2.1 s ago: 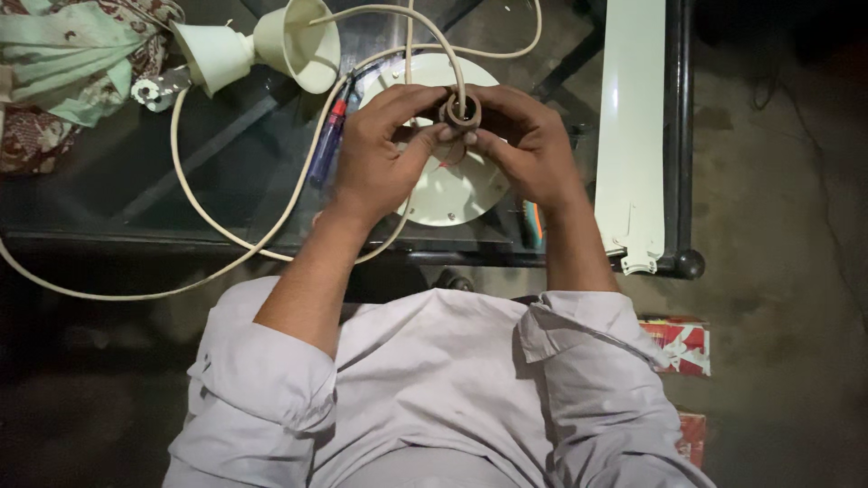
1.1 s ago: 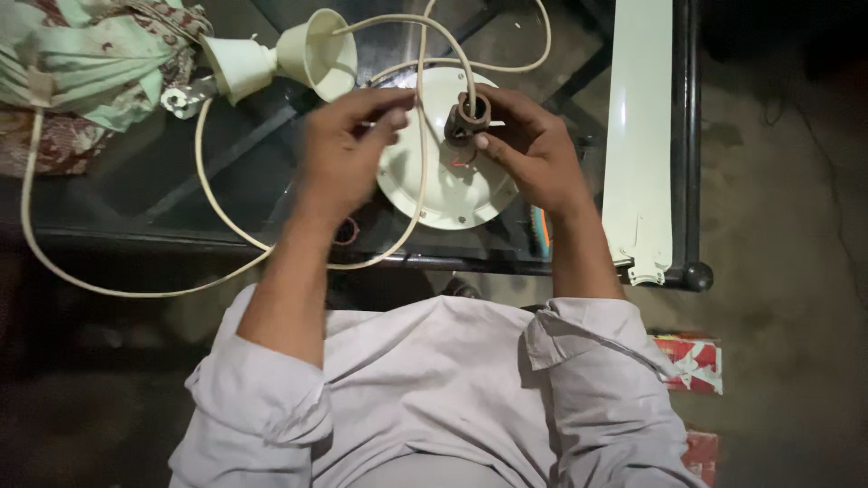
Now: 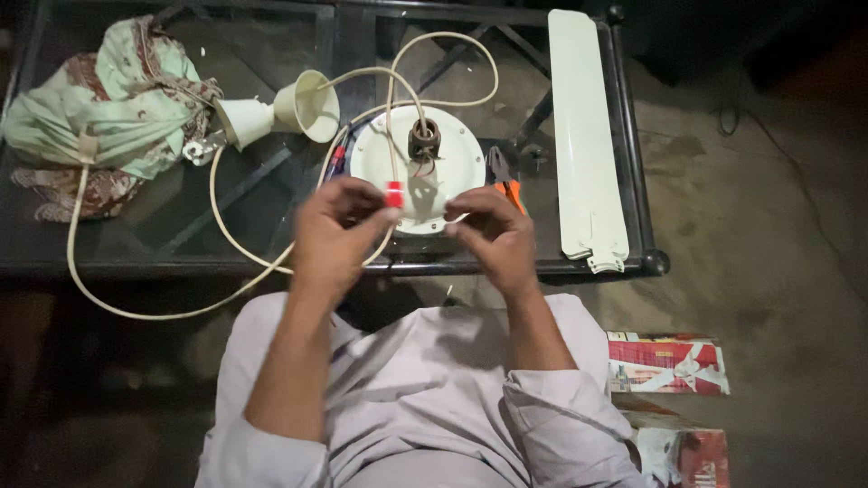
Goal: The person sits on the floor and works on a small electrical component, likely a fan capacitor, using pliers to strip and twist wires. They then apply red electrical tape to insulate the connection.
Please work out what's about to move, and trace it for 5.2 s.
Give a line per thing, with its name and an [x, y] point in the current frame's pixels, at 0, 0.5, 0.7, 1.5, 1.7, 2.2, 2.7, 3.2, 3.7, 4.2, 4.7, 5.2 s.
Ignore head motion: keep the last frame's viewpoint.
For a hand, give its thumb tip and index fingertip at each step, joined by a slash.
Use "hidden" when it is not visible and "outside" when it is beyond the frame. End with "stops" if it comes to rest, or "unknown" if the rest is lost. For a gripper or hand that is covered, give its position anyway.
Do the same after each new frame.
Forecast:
red electrical tape roll: [395, 195] [419, 203] [424, 195] [425, 203] [424, 205] [423, 204] [423, 204] [426, 206] [423, 201] [430, 197] [425, 197] [437, 193]
left hand: [395, 215]/[380, 196] [420, 230]/[399, 217] [423, 225]/[414, 203] [417, 224]/[415, 205] [412, 225]/[410, 209] [406, 218]/[408, 201] [411, 224]/[411, 207] [418, 229]/[412, 211] [422, 224]/[408, 211] [414, 224]/[410, 196] [411, 213]/[406, 203] [416, 225]/[410, 220]
right hand: [448, 230]/[453, 207] [433, 233]/[431, 215] [434, 228]/[435, 212] [433, 233]/[440, 224] [432, 235]/[439, 223] [432, 232]/[438, 221] [435, 237]/[439, 225] [434, 238]/[436, 226] [429, 232]/[437, 222] [437, 226]/[444, 217] [434, 231]/[432, 212] [439, 213]/[449, 209]

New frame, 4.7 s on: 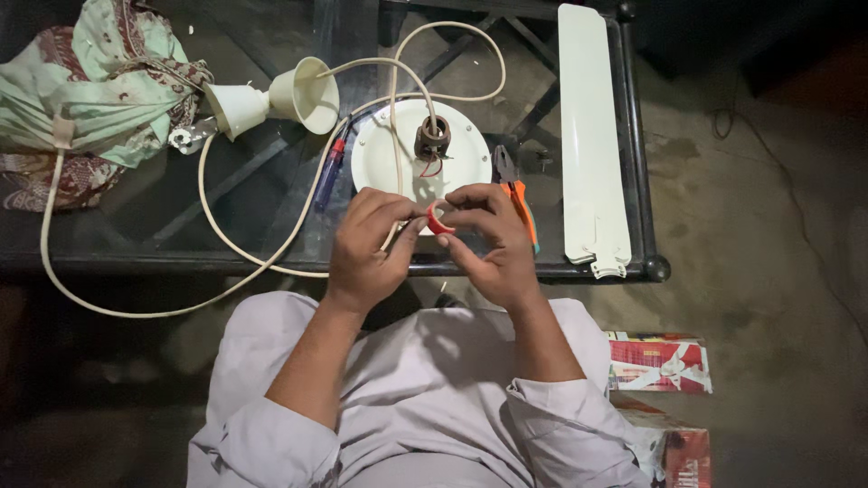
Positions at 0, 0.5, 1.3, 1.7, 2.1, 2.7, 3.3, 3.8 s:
red electrical tape roll: [442, 217] [453, 206] [433, 220] [447, 209] [456, 186] [442, 185] [436, 187] [432, 184]
left hand: [420, 223]/[415, 213] [423, 233]/[417, 227] [408, 212]/[400, 206] [387, 185]/[383, 172] [404, 200]/[409, 196] [399, 184]/[403, 184] [402, 178]/[407, 176] [405, 174]/[407, 176]
right hand: [443, 242]/[442, 222] [449, 220]/[460, 215] [431, 221]/[441, 218] [452, 212]/[455, 213] [464, 195]/[460, 191] [450, 191]/[444, 188] [444, 195]/[439, 187] [443, 192]/[438, 186]

